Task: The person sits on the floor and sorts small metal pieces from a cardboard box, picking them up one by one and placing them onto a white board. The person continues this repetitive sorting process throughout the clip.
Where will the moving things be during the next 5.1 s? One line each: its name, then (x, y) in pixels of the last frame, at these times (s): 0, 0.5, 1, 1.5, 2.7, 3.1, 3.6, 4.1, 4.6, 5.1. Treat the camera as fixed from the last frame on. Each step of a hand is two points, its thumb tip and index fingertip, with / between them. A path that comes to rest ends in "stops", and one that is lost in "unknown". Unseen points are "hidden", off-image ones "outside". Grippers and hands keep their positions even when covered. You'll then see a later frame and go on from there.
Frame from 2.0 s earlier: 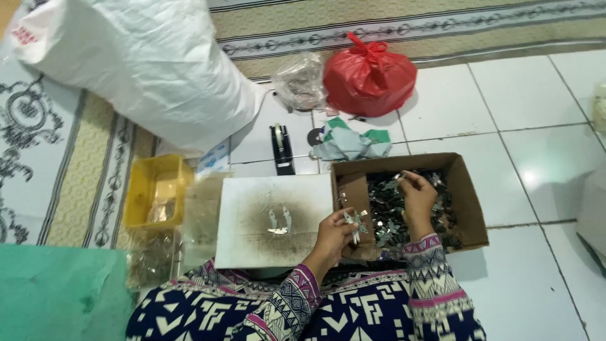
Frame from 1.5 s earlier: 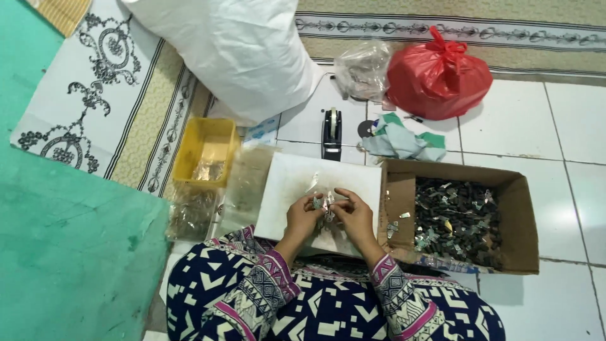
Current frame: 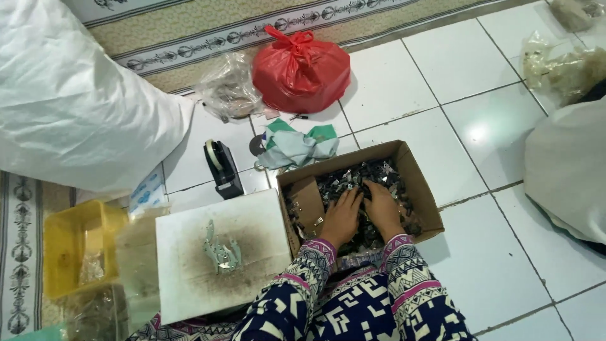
bunch of flat silver metal pieces: hidden (365, 210) (363, 216) (361, 212) (269, 247) (216, 256) hidden hidden hidden hidden
left hand: (354, 214)/(361, 196) (360, 221)/(357, 215) (362, 217)/(360, 213) (364, 220)/(360, 215) (273, 254)/(266, 245) (200, 265)/(198, 259) (237, 258)/(239, 249) (338, 221)/(344, 218) (339, 207)/(339, 200) (342, 198)/(346, 193)
right hand: (367, 199)/(365, 181) (373, 216)/(373, 203) (371, 213)/(370, 201) (365, 216)/(365, 201) (270, 249)/(274, 226) (224, 256)/(223, 236) (291, 248)/(286, 234) (365, 224)/(369, 218) (374, 207)/(378, 195) (367, 201)/(372, 190)

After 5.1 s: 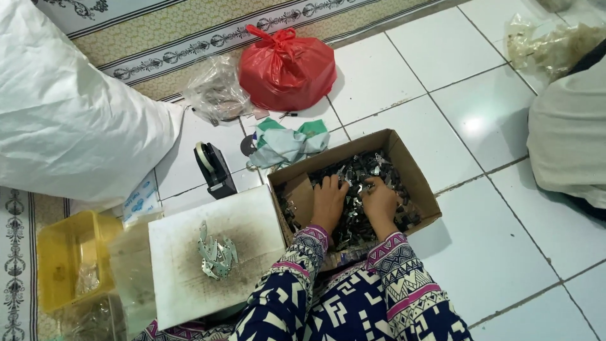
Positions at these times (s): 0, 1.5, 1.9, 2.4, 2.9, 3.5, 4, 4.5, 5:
bunch of flat silver metal pieces: hidden (340, 186) (335, 190) (335, 190) (319, 195) (316, 203) (216, 249) (217, 255) hidden
left hand: (339, 194)/(341, 188) (342, 183)/(340, 179) (337, 192)/(334, 182) (339, 189)/(331, 184) (327, 195)/(317, 188) (323, 203)/(313, 193) (226, 254)/(212, 244) (203, 259)/(192, 246) (321, 214)/(324, 207)
right hand: (364, 194)/(368, 183) (370, 165)/(379, 152) (371, 179)/(374, 166) (340, 188)/(338, 179) (343, 184)/(338, 177) (321, 197)/(324, 192) (220, 251)/(226, 236) (232, 247)/(225, 238) (389, 185)/(389, 179)

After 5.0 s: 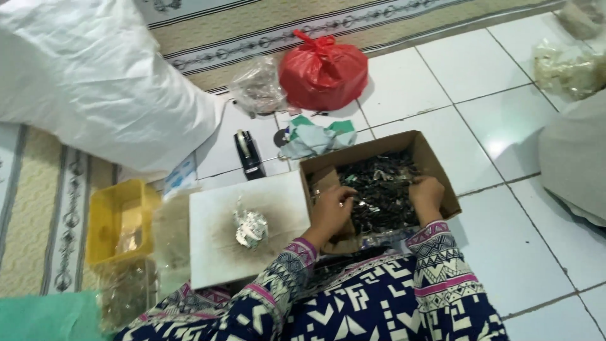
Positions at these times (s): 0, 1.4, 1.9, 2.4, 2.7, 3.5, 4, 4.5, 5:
bunch of flat silver metal pieces: hidden hidden (360, 186) (363, 180) (371, 178) (354, 187) (349, 191) (327, 205) (251, 227)
left hand: (352, 198)/(356, 192) (373, 188)/(354, 178) (362, 184)/(358, 179) (369, 181)/(365, 173) (376, 176)/(371, 171) (358, 182)/(356, 179) (353, 190)/(350, 180) (334, 211)/(325, 197) (245, 237)/(245, 230)
right hand: (415, 185)/(415, 178) (383, 180)/(387, 170) (391, 187)/(394, 181) (390, 184)/(394, 173) (380, 179)/(384, 171) (388, 182)/(388, 174) (400, 167)/(402, 164) (345, 195)/(349, 182) (256, 232)/(255, 219)

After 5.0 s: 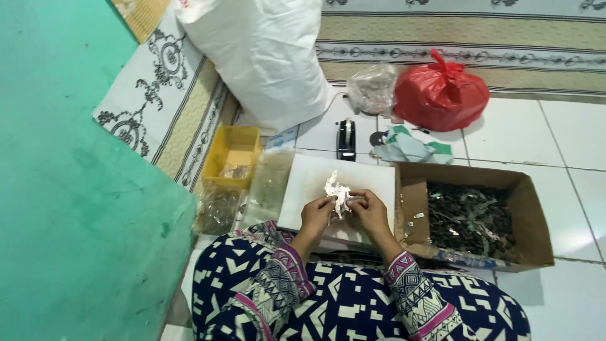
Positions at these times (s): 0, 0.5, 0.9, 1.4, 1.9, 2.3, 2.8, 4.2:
bunch of flat silver metal pieces: hidden hidden hidden hidden hidden (449, 198) (451, 211) (438, 209)
left hand: (339, 203)/(338, 198) (323, 190)/(323, 182) (355, 196)/(359, 188) (446, 218)/(454, 213) (444, 219)/(450, 212) (451, 201)/(455, 203) (456, 218)/(456, 210) (445, 215)/(440, 205)
right hand: (348, 204)/(349, 193) (359, 198)/(358, 188) (391, 208)/(388, 197) (492, 231)/(488, 223) (486, 226)/(483, 222) (499, 212)/(500, 208) (482, 230)/(481, 232) (470, 211)/(473, 200)

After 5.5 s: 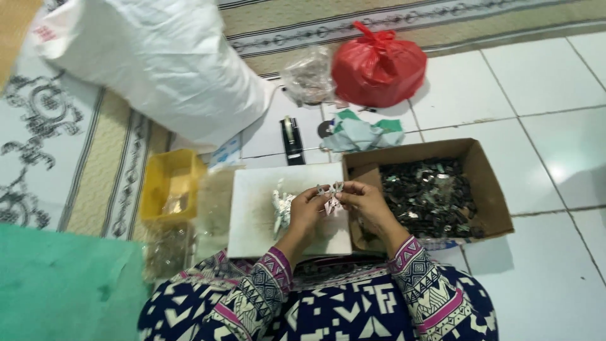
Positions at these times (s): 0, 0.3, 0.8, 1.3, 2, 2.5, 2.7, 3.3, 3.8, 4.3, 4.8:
bunch of flat silver metal pieces: (331, 197) (291, 208) (289, 210) hidden hidden hidden hidden hidden hidden hidden hidden
bunch of flat silver metal pieces: hidden hidden hidden hidden hidden hidden hidden (420, 170) (400, 176) (394, 185) (403, 186)
left hand: (330, 195)/(326, 186) (288, 208)/(286, 199) (265, 201)/(262, 192) (338, 194)/(342, 187) (409, 184)/(414, 180) (419, 175)/(408, 169) (415, 177)/(408, 172) (417, 175)/(411, 163) (405, 175)/(400, 168) (393, 184)/(394, 175) (409, 185)/(402, 177)
right hand: (334, 196)/(336, 187) (292, 212)/(294, 204) (305, 212)/(305, 199) (406, 186)/(407, 171) (414, 201)/(416, 193) (424, 186)/(425, 187) (439, 187)/(439, 182) (428, 170)/(432, 162) (422, 181)/(422, 170) (419, 190)/(419, 178) (415, 180)/(421, 168)

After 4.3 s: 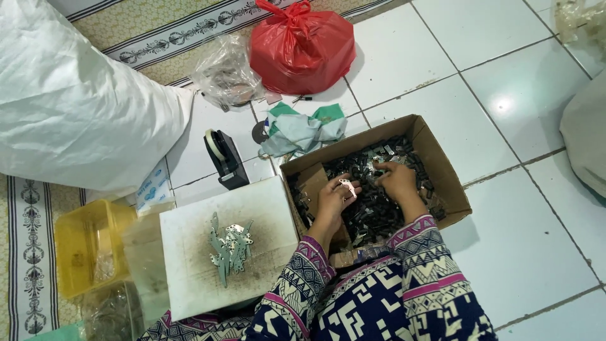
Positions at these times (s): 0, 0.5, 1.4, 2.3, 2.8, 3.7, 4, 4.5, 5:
bunch of flat silver metal pieces: (347, 188) (358, 187) (356, 189) (355, 189) (354, 187) (345, 185) (293, 207) (232, 261) (229, 256)
left hand: (347, 188)/(346, 175) (362, 187)/(354, 176) (358, 187)/(357, 177) (356, 188)/(355, 177) (356, 187)/(355, 176) (355, 191)/(344, 177) (301, 212)/(289, 198) (230, 276)/(222, 259) (203, 263)/(198, 247)
right hand: (376, 184)/(374, 170) (368, 180)/(373, 162) (410, 180)/(406, 161) (406, 180)/(398, 168) (396, 178)/(399, 168) (353, 182)/(355, 175) (300, 202)/(302, 197) (232, 266)/(236, 255) (243, 252)/(239, 237)

